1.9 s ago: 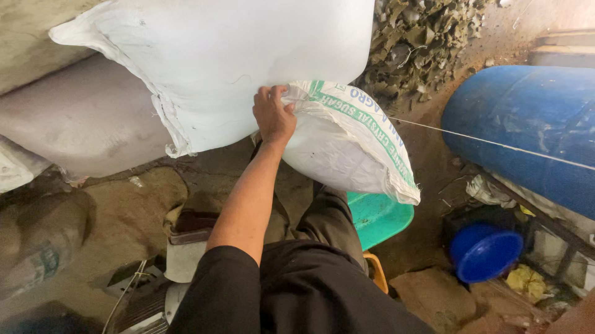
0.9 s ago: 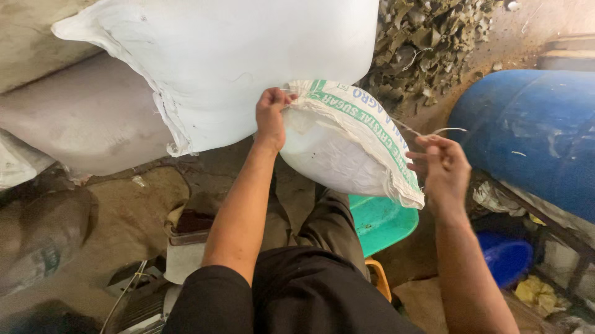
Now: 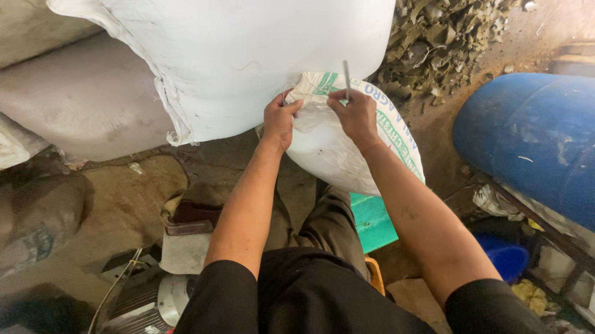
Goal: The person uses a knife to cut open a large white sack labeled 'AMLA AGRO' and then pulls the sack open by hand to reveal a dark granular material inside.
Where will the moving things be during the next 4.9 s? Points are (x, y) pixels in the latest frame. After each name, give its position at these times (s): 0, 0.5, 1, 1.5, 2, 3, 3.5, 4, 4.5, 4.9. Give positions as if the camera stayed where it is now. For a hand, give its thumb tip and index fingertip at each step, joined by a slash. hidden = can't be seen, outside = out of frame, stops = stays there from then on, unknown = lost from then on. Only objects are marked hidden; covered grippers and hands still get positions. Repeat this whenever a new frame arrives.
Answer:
white AMLA AGRO sack: (351, 139) (354, 137) (345, 139) (339, 142) (337, 139) (346, 139) (358, 136) (362, 137) (364, 137) (357, 139)
orange-handled knife: (348, 85) (307, 94) (370, 81) (364, 68) (358, 54) (360, 83) (314, 115) (306, 98) (287, 107) (377, 79)
left hand: (302, 99)/(299, 88) (299, 98)/(303, 101) (303, 94)/(305, 99) (296, 87)/(300, 103) (261, 57)/(258, 58) (304, 100)/(305, 94) (294, 90)/(292, 89) (294, 95)/(292, 99) (267, 92)/(268, 94) (295, 90)/(276, 89)
right hand: (330, 104)/(333, 99) (309, 99)/(311, 98) (357, 70)/(353, 73) (331, 100)/(342, 72) (343, 58)/(342, 70) (361, 95)/(355, 104) (312, 129)/(315, 130) (299, 113)/(300, 121) (284, 118)/(282, 127) (354, 89)/(357, 90)

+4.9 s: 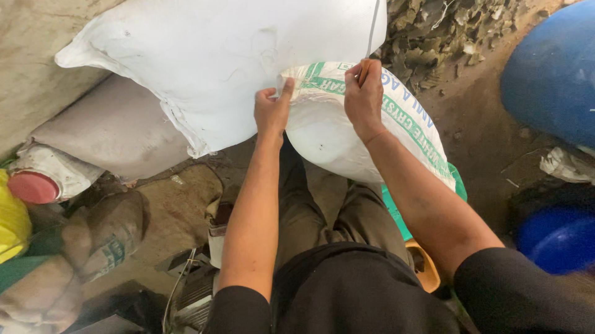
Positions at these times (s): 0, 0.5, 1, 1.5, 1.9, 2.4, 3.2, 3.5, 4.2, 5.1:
white AMLA AGRO sack: (358, 125) (361, 123) (354, 121) (346, 122) (346, 125) (342, 131) (334, 127) (338, 129) stops
orange-handled knife: (367, 56) (296, 75) (360, 38) (341, 37) (327, 33) (330, 33) (320, 25) (314, 31) (307, 39) (285, 56)
left hand: (284, 86)/(268, 88) (294, 101)/(283, 91) (288, 95)/(281, 87) (300, 89)/(300, 88) (313, 85)/(308, 81) (302, 83)/(302, 79) (263, 59)/(262, 64) (291, 73)/(294, 71) (289, 73)/(293, 74) (293, 84)/(296, 85)
right hand: (344, 72)/(348, 73) (300, 83)/(305, 83) (346, 58)/(340, 65) (327, 55)/(325, 62) (312, 69)/(315, 61) (316, 64)/(315, 57) (298, 56)/(303, 44) (296, 58)/(294, 53) (294, 66)/(297, 56) (299, 68)/(297, 58)

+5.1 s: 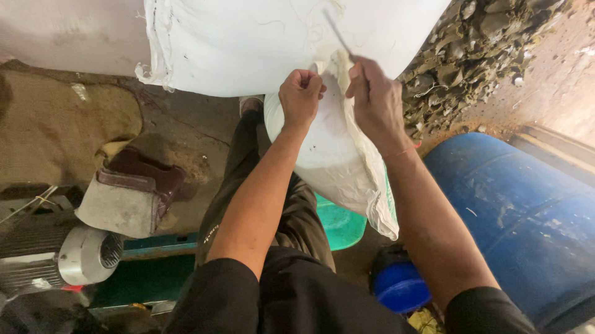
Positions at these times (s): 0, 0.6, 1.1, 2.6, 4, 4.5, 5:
white AMLA AGRO sack: (335, 147) (336, 143) (338, 145) (339, 148) (337, 149) (343, 146) (349, 136)
orange-handled knife: (350, 51) (330, 57) (349, 40) (354, 45) (359, 38) (405, 41) (406, 107)
left hand: (318, 77)/(319, 80) (323, 74)/(324, 74) (328, 70)/(327, 67) (329, 67)/(328, 69) (326, 66)/(325, 65) (313, 64)/(311, 62) (334, 125)/(328, 127)
right hand: (358, 72)/(357, 60) (333, 66)/(333, 59) (339, 62)/(342, 50) (335, 65)/(346, 56) (339, 58)/(348, 47) (372, 52)/(384, 39) (373, 204)/(387, 191)

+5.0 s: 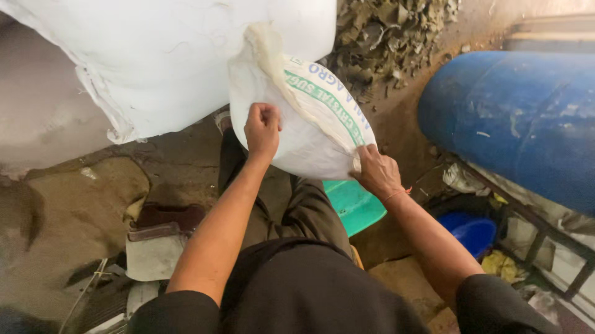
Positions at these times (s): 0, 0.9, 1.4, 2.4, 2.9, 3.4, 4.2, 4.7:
white AMLA AGRO sack: (302, 111) (316, 121) (320, 133) (332, 142) (332, 132) (312, 123) (281, 123) (289, 122)
orange-handled knife: (333, 61) (381, 127) (380, 151) (394, 166) (400, 151) (363, 90) (302, 37) (303, 17)
left hand: (274, 107)/(272, 111) (369, 177)/(379, 168) (366, 143)/(362, 138) (369, 165)/(384, 151) (346, 153)/(357, 129) (249, 82)/(218, 44) (258, 49)/(256, 45) (281, 65)/(263, 76)
right hand: (352, 164)/(361, 147) (370, 135)/(377, 142) (366, 159)/(369, 154) (387, 160)/(383, 169) (384, 153)/(383, 155) (341, 102)/(355, 85) (280, 43)/(278, 52) (281, 30)/(284, 37)

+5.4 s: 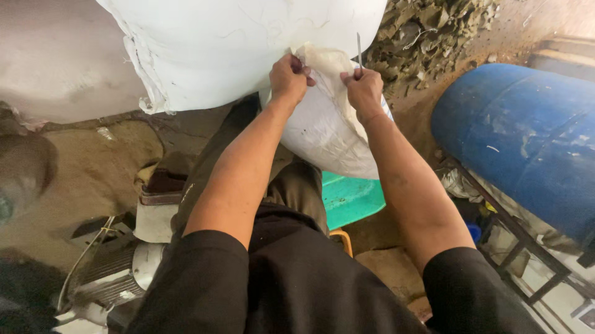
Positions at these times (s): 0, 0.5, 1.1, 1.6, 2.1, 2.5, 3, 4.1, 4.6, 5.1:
white AMLA AGRO sack: (330, 119) (336, 119) (346, 117) (335, 115) (338, 117) (338, 118) (338, 113) (339, 117) (336, 117) (332, 119)
orange-handled knife: (360, 63) (366, 70) (339, 97) (353, 68) (378, 79) (357, 77) (363, 86) (385, 84) (388, 92) (360, 87)
left hand: (308, 67)/(305, 68) (302, 67)/(303, 63) (298, 85)/(301, 82) (301, 69)/(309, 70) (317, 86)/(313, 80) (333, 52)/(330, 55) (321, 78)/(314, 82) (322, 81)/(315, 92) (324, 79)/(316, 86) (324, 74)/(322, 85)
right hand: (340, 73)/(348, 83) (341, 80)/(346, 83) (323, 108)/(330, 93) (336, 79)/(340, 86) (355, 92)/(361, 93) (341, 92)/(338, 80) (348, 86)/(348, 74) (371, 91)/(375, 92) (368, 100)/(375, 99) (342, 98)/(350, 105)

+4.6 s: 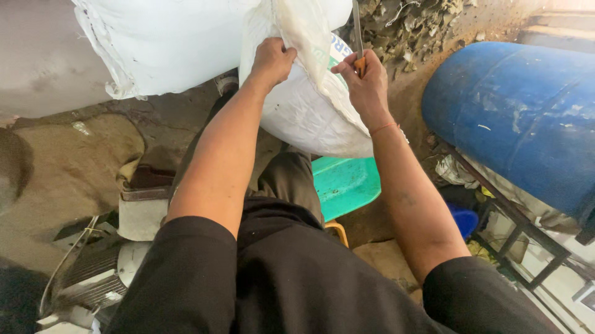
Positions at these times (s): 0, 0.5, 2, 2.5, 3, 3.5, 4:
orange-handled knife: (360, 54) (335, 58) (308, 63) (305, 57) (303, 59) (308, 59) (307, 66)
left hand: (295, 49)/(288, 58) (294, 42)/(293, 56) (284, 46)/(282, 54) (286, 30)/(282, 41) (290, 33)/(283, 46) (289, 34)/(285, 40) (288, 39)/(284, 49)
right hand: (339, 63)/(347, 62) (318, 71)/(326, 79) (319, 82)/(313, 60) (315, 73)/(312, 57) (314, 76)/(311, 61) (320, 78)/(315, 61) (315, 85)/(311, 69)

